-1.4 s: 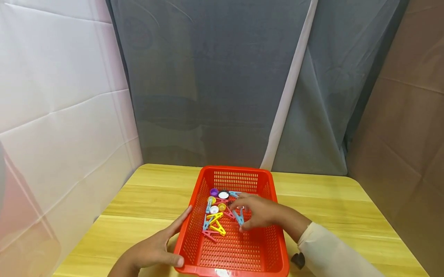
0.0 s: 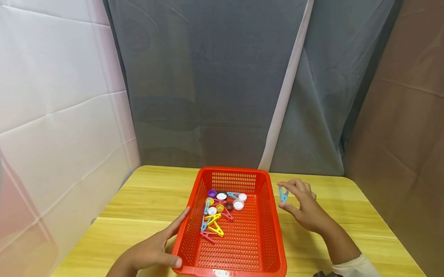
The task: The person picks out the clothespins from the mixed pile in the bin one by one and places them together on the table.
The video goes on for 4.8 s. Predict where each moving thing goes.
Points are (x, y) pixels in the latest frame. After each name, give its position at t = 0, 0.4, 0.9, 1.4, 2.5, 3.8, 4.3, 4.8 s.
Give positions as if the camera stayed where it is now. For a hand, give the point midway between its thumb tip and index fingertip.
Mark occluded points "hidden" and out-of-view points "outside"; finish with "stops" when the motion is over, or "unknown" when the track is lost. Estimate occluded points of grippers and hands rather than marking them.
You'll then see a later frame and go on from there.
light blue clothespin: (284, 195) (289, 205) (287, 214) (285, 219) stops
right hand: (267, 194) (273, 203) (271, 212) (269, 218) (268, 219) (269, 205) (255, 189) (229, 169)

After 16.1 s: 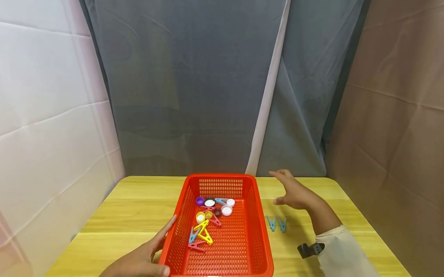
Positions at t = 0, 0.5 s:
right hand: (260, 187) (234, 166)

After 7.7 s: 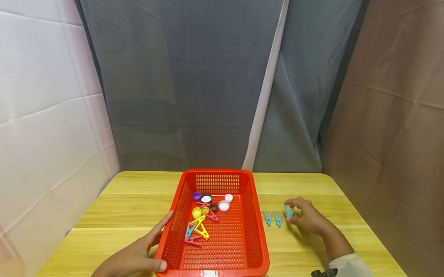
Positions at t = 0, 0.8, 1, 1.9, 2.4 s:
light blue clothespin: (289, 212) (290, 220) stops
right hand: (274, 211) (275, 220) stops

